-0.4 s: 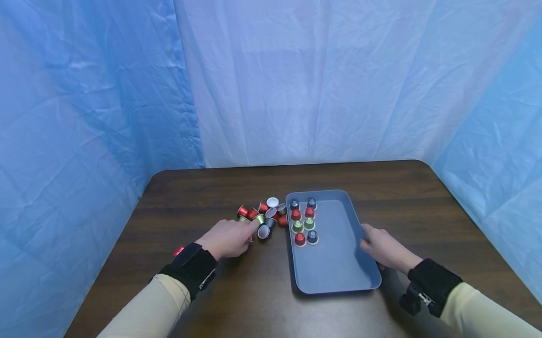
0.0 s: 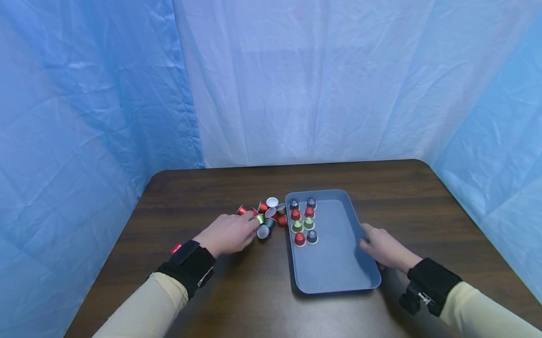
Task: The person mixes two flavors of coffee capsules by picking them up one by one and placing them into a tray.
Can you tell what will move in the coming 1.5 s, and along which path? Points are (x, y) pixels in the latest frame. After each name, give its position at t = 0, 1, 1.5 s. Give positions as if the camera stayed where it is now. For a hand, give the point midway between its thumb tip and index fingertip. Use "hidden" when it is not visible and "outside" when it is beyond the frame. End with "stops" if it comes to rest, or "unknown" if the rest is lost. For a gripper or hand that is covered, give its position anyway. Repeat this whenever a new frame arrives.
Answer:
red coffee capsule: (254, 234) (266, 219) (291, 229)
left hand: (253, 236) (265, 226) (289, 235)

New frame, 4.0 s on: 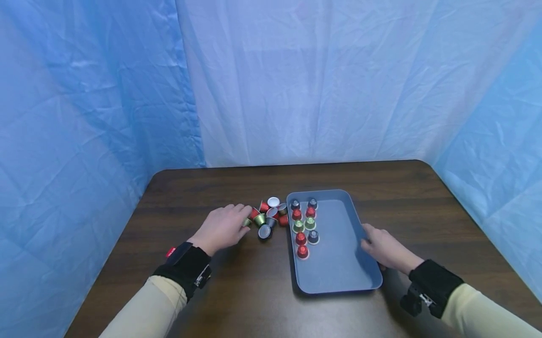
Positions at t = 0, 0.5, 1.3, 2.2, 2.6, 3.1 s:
green coffee capsule: (246, 223) (246, 223) (250, 220) (251, 220) (258, 215) (280, 215)
left hand: (248, 225) (245, 224) (251, 221) (248, 221) (255, 218) (277, 218)

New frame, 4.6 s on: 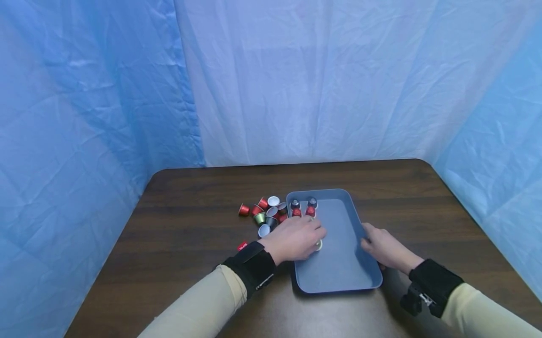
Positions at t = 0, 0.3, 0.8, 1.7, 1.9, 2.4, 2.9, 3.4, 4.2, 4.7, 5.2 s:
dark blue coffee capsule: (263, 230) (263, 230) (263, 230) hidden hidden hidden (260, 237) (260, 237) (262, 232) (267, 226) (280, 228)
left hand: (316, 243) (318, 248) (318, 251) (274, 232) (270, 232) (265, 233) (259, 237) (259, 240) (261, 235) (268, 229) (280, 232)

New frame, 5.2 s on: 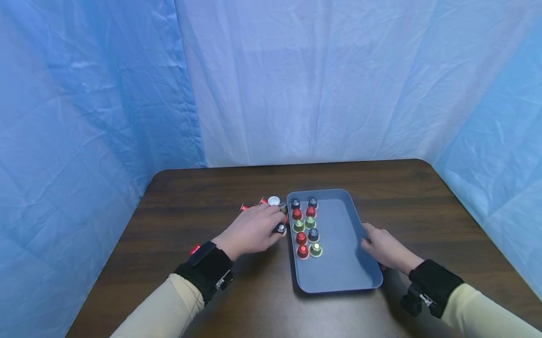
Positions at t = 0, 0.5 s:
dark blue coffee capsule: (280, 228) (295, 235)
left hand: (281, 231) (293, 238)

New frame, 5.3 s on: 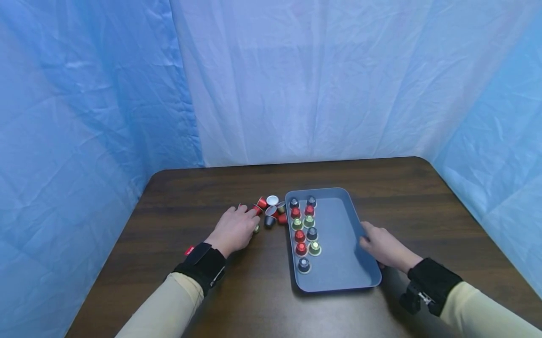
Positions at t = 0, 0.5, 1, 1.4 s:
green coffee capsule: (256, 228) (261, 224) (269, 221) (283, 219)
left hand: (254, 229) (259, 226) (267, 222) (283, 222)

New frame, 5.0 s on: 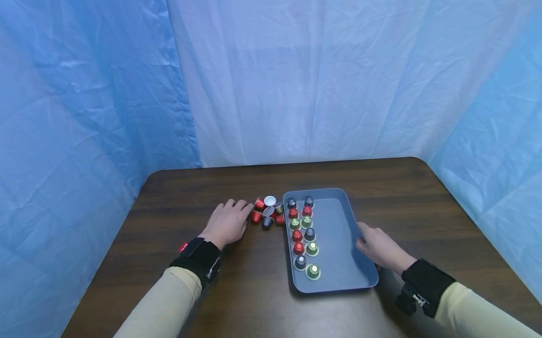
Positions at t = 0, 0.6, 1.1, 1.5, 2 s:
left hand: (249, 215) (247, 220) (242, 222) (246, 219) (279, 227)

